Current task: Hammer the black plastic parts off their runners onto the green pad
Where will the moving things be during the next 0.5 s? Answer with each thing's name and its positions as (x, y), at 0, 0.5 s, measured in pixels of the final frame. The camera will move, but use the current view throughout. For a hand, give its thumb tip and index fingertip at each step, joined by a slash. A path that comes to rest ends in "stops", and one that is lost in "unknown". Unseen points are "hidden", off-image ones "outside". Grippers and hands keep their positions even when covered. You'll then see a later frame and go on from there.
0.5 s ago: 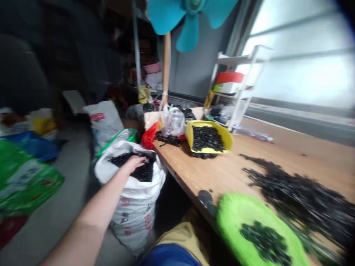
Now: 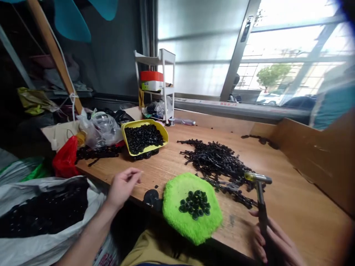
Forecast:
left hand: (141, 173)/(141, 174) (224, 182)/(225, 181)

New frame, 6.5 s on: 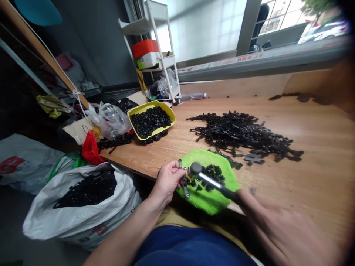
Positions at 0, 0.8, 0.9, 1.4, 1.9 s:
small mallet with yellow tip and black handle: (220, 188) (240, 183) (241, 181) (227, 180) (227, 174)
right hand: (249, 212)/(238, 200) (266, 206)/(253, 191) (266, 204)/(252, 192) (249, 201)/(238, 188) (248, 195)/(237, 184)

